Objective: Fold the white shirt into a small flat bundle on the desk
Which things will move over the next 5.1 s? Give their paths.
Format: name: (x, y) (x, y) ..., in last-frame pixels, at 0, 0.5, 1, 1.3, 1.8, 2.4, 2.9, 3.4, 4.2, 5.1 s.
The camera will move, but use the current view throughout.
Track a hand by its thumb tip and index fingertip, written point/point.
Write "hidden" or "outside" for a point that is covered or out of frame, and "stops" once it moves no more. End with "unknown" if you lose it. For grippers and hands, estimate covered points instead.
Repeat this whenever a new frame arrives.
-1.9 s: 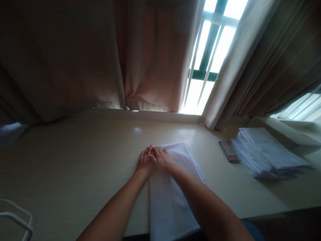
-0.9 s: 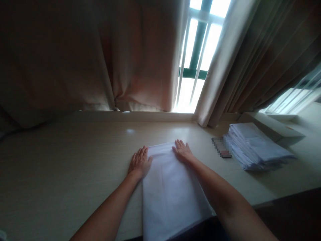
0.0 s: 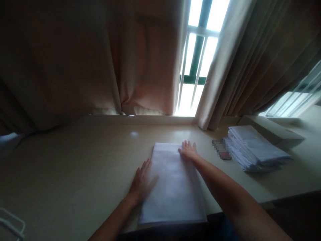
left hand: (156, 176)/(152, 162) (161, 200)/(154, 178) (161, 203)/(153, 180) (161, 203)/(153, 180) (161, 210)/(154, 186) (153, 240)/(156, 214) (152, 223)/(153, 200) (159, 205)/(165, 189) (159, 200)/(160, 179) (162, 183)/(163, 172)
right hand: (177, 148)/(181, 141) (141, 173)/(148, 161) (144, 155)/(152, 146) (144, 155)/(151, 146) (147, 164)/(151, 155) (145, 167)/(150, 157) (136, 195)/(142, 178) (162, 199)/(165, 183) (177, 211)/(188, 190) (167, 173)/(167, 164)

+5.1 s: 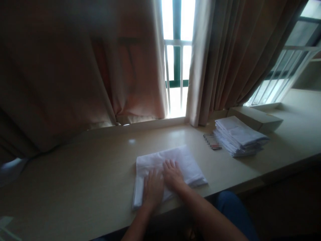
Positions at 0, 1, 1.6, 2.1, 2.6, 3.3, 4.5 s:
left hand: (160, 178)/(161, 169) (164, 180)/(159, 170) (155, 168)/(147, 159) (154, 169)/(148, 159) (178, 180)/(173, 166) (181, 193)/(175, 173) (159, 207)/(161, 205)
right hand: (163, 169)/(163, 162) (185, 177)/(189, 164) stops

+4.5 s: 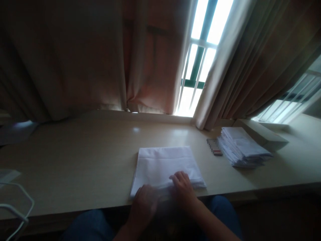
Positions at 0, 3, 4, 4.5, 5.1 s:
left hand: (157, 195)/(159, 194) (159, 185)/(160, 183) (155, 196)/(156, 191) (154, 197)/(157, 192) (153, 200)/(157, 194)
right hand: (172, 187)/(170, 181) (173, 192)/(168, 190) (171, 201)/(168, 200) (159, 203)/(157, 194) (157, 204)/(155, 195)

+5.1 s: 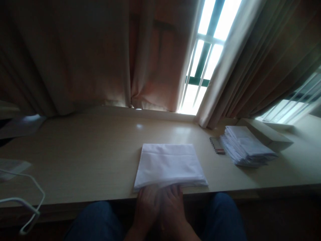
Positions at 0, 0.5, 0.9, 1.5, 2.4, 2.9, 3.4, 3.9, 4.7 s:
left hand: (157, 194)/(161, 189) (159, 192)/(159, 186) (158, 190)/(159, 186) (159, 190)/(161, 185) (160, 190)/(161, 185) (162, 190)/(167, 184) (158, 193)/(160, 189) (157, 192)/(160, 189) (166, 177)/(165, 165)
right hand: (161, 198)/(159, 189) (170, 203)/(166, 192) (165, 202)/(159, 191) (167, 196)/(163, 186) (173, 200)/(168, 189) (177, 182)/(174, 183) (178, 189)/(172, 185) (176, 193)/(171, 188) (171, 178)/(173, 167)

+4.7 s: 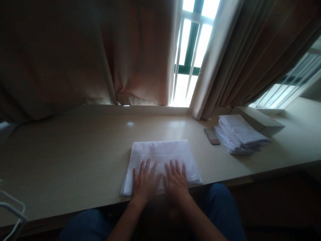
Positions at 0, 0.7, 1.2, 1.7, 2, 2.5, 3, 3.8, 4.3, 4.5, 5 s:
left hand: (160, 176)/(158, 163) (154, 188)/(148, 170) (160, 189)/(159, 174) (148, 155)/(141, 147) (159, 160)/(156, 150) (173, 180)/(174, 165) (173, 177)/(174, 165) (168, 187)/(170, 173) (176, 185)/(174, 166) (178, 182)/(174, 163) (178, 184)/(179, 177)
right hand: (165, 177)/(167, 165) (178, 181)/(184, 165) (170, 175)/(175, 159) (167, 177)/(171, 161) unknown

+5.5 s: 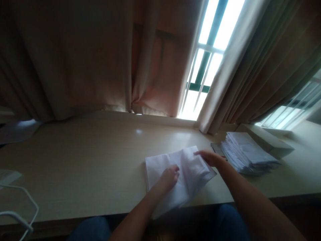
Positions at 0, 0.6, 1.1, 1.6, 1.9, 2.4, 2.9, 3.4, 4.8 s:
white shirt: (178, 178) (179, 177) (166, 185) (165, 180) (162, 182) (162, 184) (164, 183) (164, 182) (172, 179)
left hand: (178, 174)/(180, 171) (176, 167)/(176, 156) (156, 152)/(165, 157) (144, 151)/(150, 157) (149, 163)/(148, 164) (145, 165)/(143, 165) (145, 164)/(142, 163) (143, 174)/(140, 171) (157, 194)/(152, 185)
right hand: (194, 154)/(193, 158) (195, 156)/(187, 151) (163, 160)/(163, 150) (145, 182)/(145, 165) (167, 186)/(165, 177) (189, 194)/(183, 183) (196, 188)/(189, 182) (169, 215)/(168, 195) (187, 197)/(190, 188)

